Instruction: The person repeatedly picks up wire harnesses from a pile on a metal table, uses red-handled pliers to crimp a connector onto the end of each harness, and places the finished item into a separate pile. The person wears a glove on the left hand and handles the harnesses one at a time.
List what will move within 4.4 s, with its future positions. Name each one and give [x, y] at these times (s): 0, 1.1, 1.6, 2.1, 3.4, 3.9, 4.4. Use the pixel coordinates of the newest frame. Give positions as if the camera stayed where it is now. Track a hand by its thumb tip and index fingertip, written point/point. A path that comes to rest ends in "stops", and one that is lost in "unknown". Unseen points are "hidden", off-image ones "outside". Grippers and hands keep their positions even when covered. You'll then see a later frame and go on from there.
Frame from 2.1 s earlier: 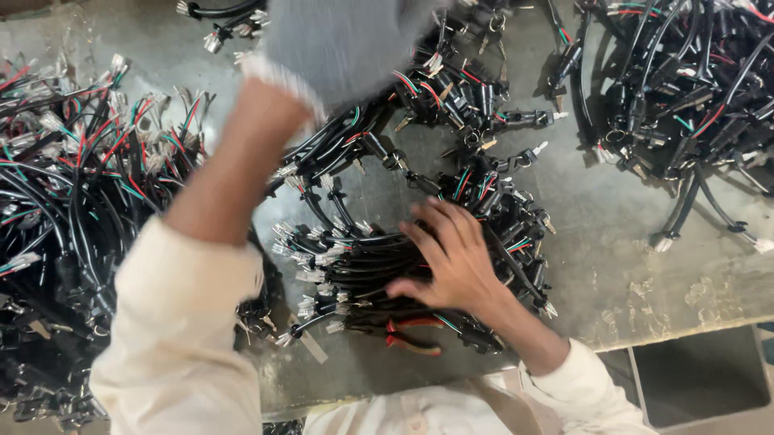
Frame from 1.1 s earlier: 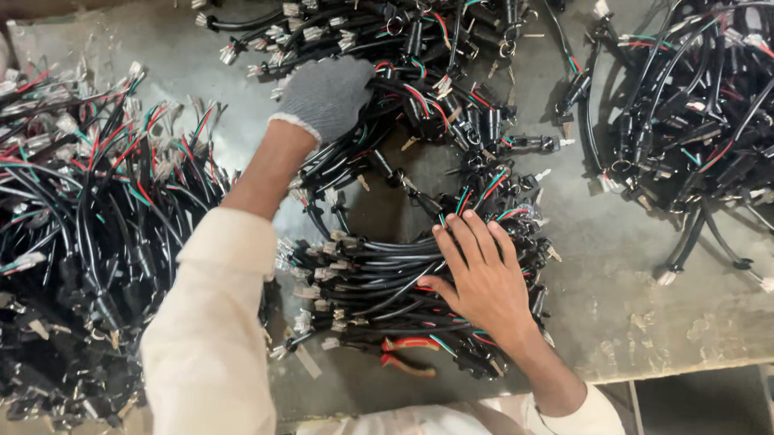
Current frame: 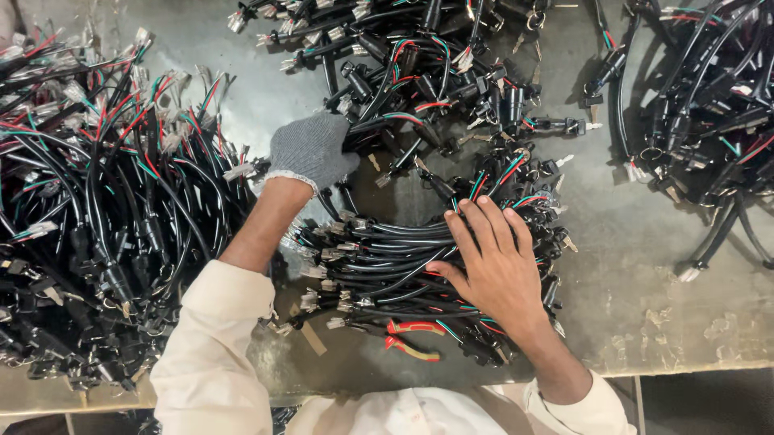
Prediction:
small bunch of black wire harnesses: [351, 133] [378, 100] hidden hidden hidden hidden hidden
small bunch of black wire harnesses: hidden hidden [408, 57] [408, 57] [477, 203] [474, 216] [428, 214]
left hand: [355, 160]/[336, 142] [368, 127]/[357, 122] unknown
right hand: [429, 265]/[453, 212] [430, 265]/[453, 212] [427, 264]/[450, 210] [429, 262]/[452, 210] [500, 252]/[593, 203] [551, 264]/[571, 231] [555, 181]/[553, 160]

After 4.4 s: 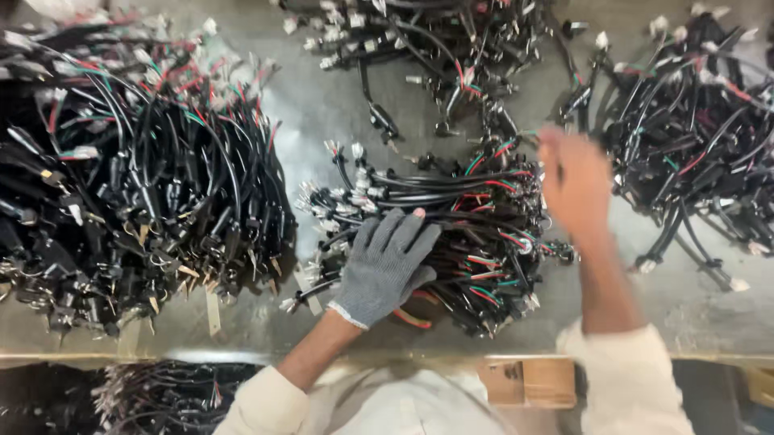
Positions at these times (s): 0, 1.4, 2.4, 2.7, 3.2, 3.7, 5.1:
black key-switch wire harness: hidden [460, 314] [500, 322] [504, 315] [381, 230] [307, 268] [312, 276]
left hand: [428, 274]/[432, 228] [453, 339]/[448, 304] [468, 349]/[476, 353] [476, 344]/[484, 347] [360, 258]/[381, 257] [370, 292]/[349, 249] [363, 336]/[378, 309]
right hand: [543, 153]/[541, 139] [470, 325]/[468, 302] [524, 296]/[525, 316] [575, 264]/[542, 308] [421, 259]/[419, 231] [384, 290]/[383, 266] [386, 336]/[373, 306]

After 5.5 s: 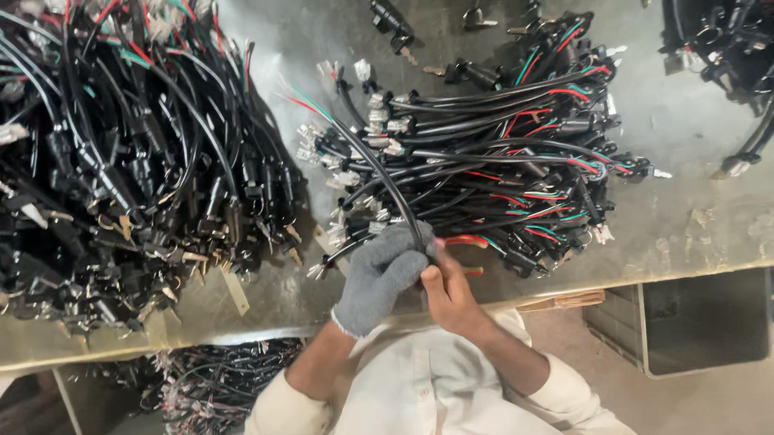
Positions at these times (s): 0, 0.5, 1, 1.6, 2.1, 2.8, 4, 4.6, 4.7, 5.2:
red-handled pliers: [455, 250] [455, 250] [455, 250] [524, 235] [472, 260] [461, 260] [432, 236] [482, 208] stops
black key-switch wire harness: [389, 187] [391, 161] [415, 139] [478, 177] [502, 200] [455, 168] [440, 191] hidden hidden hidden
black key-switch wire harness: hidden hidden hidden hidden hidden hidden hidden [695, 61] [696, 63] [615, 160]
stack of aligned black wire harnesses: [472, 163] [479, 145] [475, 88] [473, 94] stops
left hand: [419, 267]/[428, 248] [378, 236]/[390, 219] [391, 240]/[392, 213] [445, 285]/[431, 234] [444, 297]/[425, 225] [432, 280]/[412, 234] [384, 269]/[372, 236] [433, 256]/[417, 205] [477, 245]/[461, 188] [486, 251]/[493, 231]
right hand: [425, 271]/[421, 248] [480, 229]/[502, 186] [446, 240]/[468, 179] [475, 247]/[467, 229] [446, 254]/[463, 240] [447, 267]/[456, 250] [420, 250]/[435, 223] [654, 88]/[652, 85] [676, 96]/[667, 95] [608, 200]/[575, 197]

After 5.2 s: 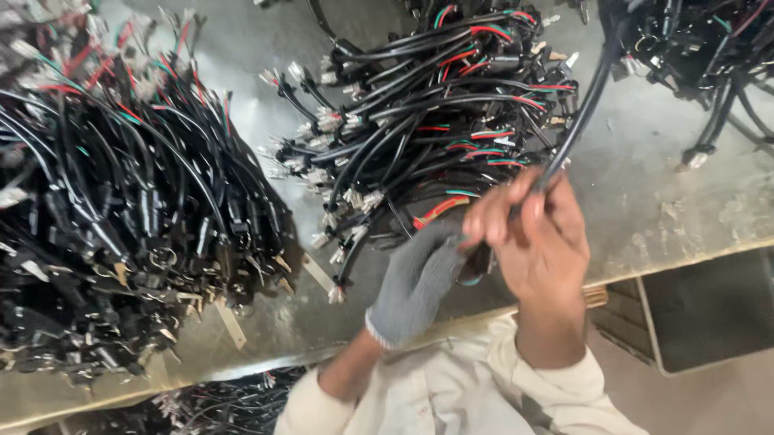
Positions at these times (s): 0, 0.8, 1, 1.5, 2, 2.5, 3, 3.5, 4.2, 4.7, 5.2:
red-handled pliers: [433, 217] [433, 217] [433, 217] [433, 217] [433, 217] [433, 217] [433, 217] [433, 217] [411, 220] [514, 176] [443, 263]
black key-switch wire harness: [556, 163] [396, 220] [497, 275] [523, 299] [332, 255] [324, 227] [353, 211] [344, 304] [359, 184] [411, 185] [454, 218]
left hand: [456, 261]/[463, 241] [399, 246]/[416, 233] [508, 315]/[507, 273] [473, 340]/[473, 309] [393, 254]/[391, 238] [420, 270]/[405, 241] [415, 280]/[397, 236] [425, 336]/[428, 306] [374, 266]/[382, 251] [377, 262]/[399, 245] [389, 275]/[392, 243]
right hand: [556, 201]/[527, 201] [443, 252]/[440, 229] [529, 287]/[485, 267] [668, 218]/[636, 228] [423, 267]/[411, 227] [446, 268]/[421, 232] [432, 280]/[420, 264] [439, 330]/[426, 303] [430, 247]/[430, 208] [517, 201]/[521, 183] [432, 263]/[439, 242]

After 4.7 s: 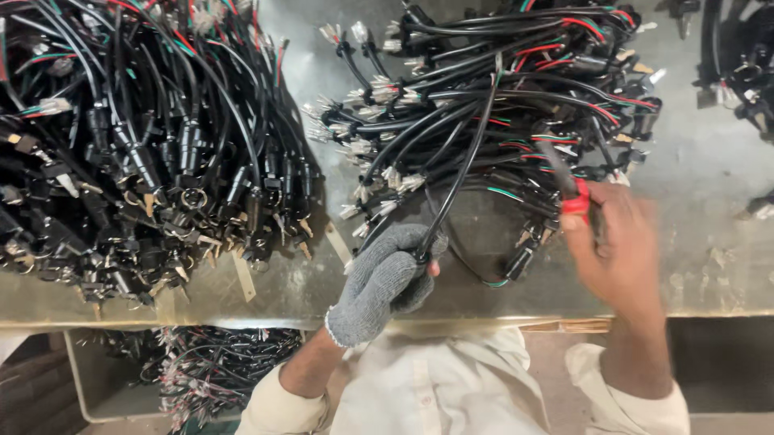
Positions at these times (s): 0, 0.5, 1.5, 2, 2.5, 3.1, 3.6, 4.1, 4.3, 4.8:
red-handled pliers: [576, 201] [473, 273] [469, 277] [471, 283] [497, 210] [505, 217] stops
black key-switch wire harness: [457, 184] [492, 227] [483, 197] [508, 258] [360, 183] hidden hidden hidden hidden hidden
black key-switch wire harness: [466, 263] [466, 263] [466, 263] [466, 263] [466, 263] [526, 225] [429, 354] [435, 247] [523, 313] [544, 311]
left hand: [407, 256]/[430, 241] [415, 271]/[422, 238] [410, 285]/[418, 244] [445, 325]/[454, 261] [344, 249]/[332, 211] [489, 332]/[484, 281] [462, 283]/[464, 257] [429, 275]/[447, 267] [492, 310]/[514, 297] [484, 311]/[467, 283]
right hand: [560, 222]/[568, 204] [455, 265]/[468, 245] [464, 277]/[470, 260] [443, 283]/[454, 259] [465, 223]/[496, 198] [523, 263]/[503, 268] [407, 407]/[404, 390] [467, 289]/[471, 274] [560, 325]/[528, 308] [764, 282]/[691, 262]

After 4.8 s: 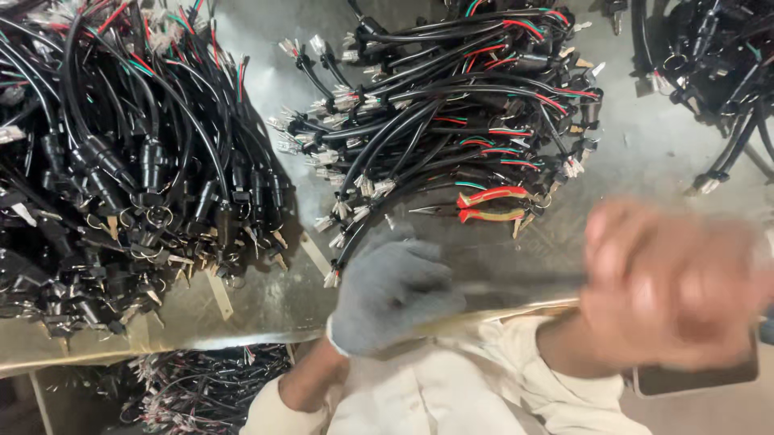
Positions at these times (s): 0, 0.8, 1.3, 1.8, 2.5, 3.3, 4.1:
red-handled pliers: [470, 209] [470, 209] [470, 209] [470, 209] [470, 209] [509, 225] [430, 262]
black key-switch wire harness: [508, 288] [329, 267] [329, 235] [367, 230] [367, 222] [423, 188] [410, 192]
left hand: [456, 297]/[438, 272] [409, 275]/[390, 245] [422, 278]/[395, 232] [432, 293]/[428, 248] [425, 275]/[428, 261] [399, 272]/[416, 253] [408, 286]/[381, 231]
right hand: [688, 234]/[628, 225] [427, 261]/[420, 224] [437, 274]/[427, 241] [433, 281]/[432, 282] [430, 276]/[429, 254] [474, 229]/[468, 226] [421, 272]/[425, 249]

